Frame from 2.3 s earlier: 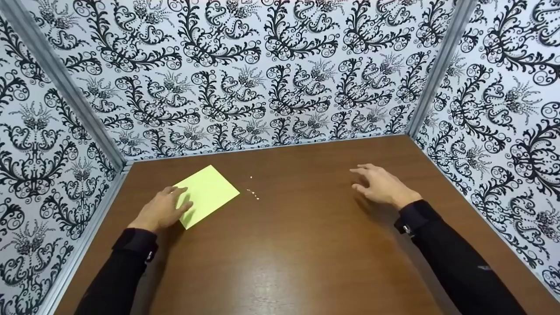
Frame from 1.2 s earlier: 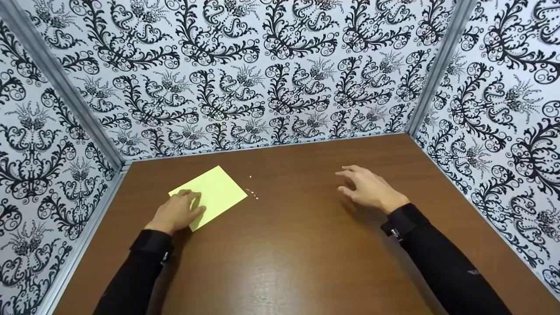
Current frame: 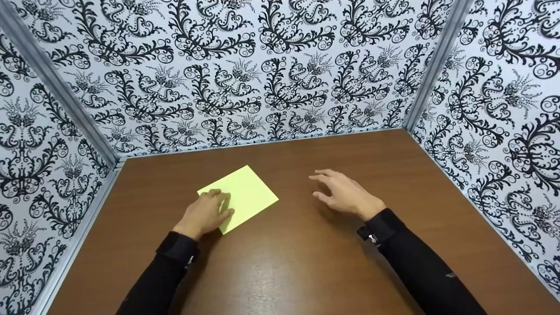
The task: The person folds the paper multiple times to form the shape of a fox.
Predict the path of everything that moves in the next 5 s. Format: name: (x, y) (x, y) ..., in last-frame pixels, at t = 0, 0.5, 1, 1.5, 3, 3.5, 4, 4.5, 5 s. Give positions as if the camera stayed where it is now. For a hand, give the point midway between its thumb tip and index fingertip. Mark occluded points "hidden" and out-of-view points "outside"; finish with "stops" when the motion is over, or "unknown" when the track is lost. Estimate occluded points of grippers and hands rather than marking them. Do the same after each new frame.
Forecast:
yellow square sheet of origami paper: (239, 198) (258, 199) (270, 200) (279, 200) (282, 202) (282, 202) (284, 205) (285, 209) (285, 212)
left hand: (231, 205) (250, 205) (264, 207) (273, 209) (272, 207) (269, 210) (270, 217) (271, 224) (274, 217)
right hand: (313, 188) (302, 193) (297, 199) (294, 202) (295, 215) (296, 216) (304, 215) stops

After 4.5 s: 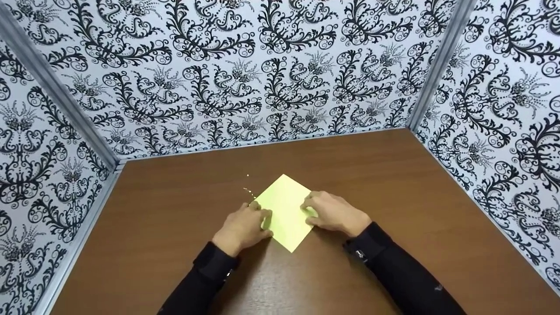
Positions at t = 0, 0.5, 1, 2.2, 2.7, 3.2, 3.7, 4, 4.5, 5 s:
yellow square sheet of origami paper: (287, 212) (287, 215) (283, 224) (279, 224) stops
left hand: (273, 227) (275, 220) (274, 220) (272, 222) (272, 222) (269, 219) (254, 205) stops
right hand: (307, 218) (305, 220) (300, 228) (298, 229) (300, 228) (300, 227) (300, 226) (300, 227) (301, 236) (301, 237)

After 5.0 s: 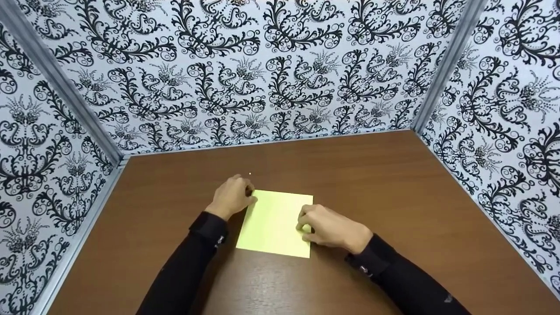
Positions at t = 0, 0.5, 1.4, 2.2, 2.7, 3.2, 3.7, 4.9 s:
yellow square sheet of origami paper: (277, 222) (277, 222) (279, 224) (289, 226) (292, 225) (293, 224) (293, 222) (293, 219)
left hand: (255, 200) (255, 198) (270, 206) (284, 228) (287, 233) (287, 236) (284, 231) (286, 237)

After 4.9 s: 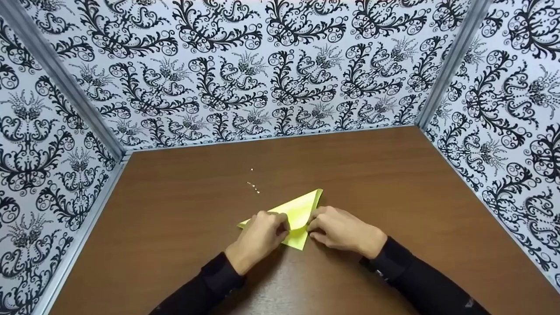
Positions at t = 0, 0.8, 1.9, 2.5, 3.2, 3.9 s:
left hand: (288, 233) (290, 243) stops

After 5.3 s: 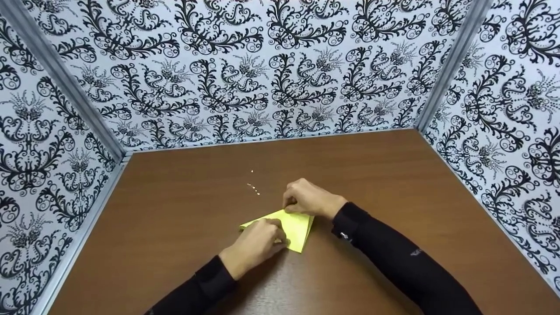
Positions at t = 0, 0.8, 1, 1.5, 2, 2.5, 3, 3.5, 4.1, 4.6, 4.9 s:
right hand: (287, 212) (284, 211) (284, 210) (286, 209) (290, 207) (297, 205) (303, 203) (307, 202) (312, 200) (320, 198) (323, 196)

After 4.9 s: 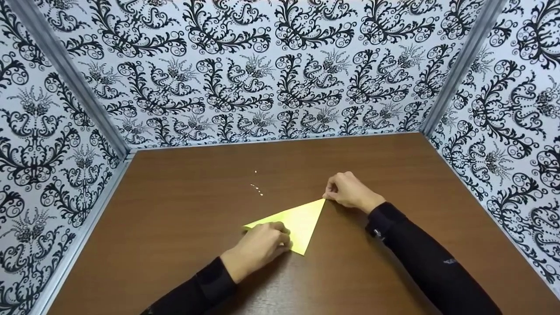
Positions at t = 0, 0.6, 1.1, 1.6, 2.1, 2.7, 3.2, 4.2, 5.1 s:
left hand: (291, 250) (291, 251) (290, 250) (287, 247) (285, 232) (293, 210) (292, 210) (284, 211) (269, 213)
right hand: (327, 199) (313, 206) (307, 223) (309, 228) stops

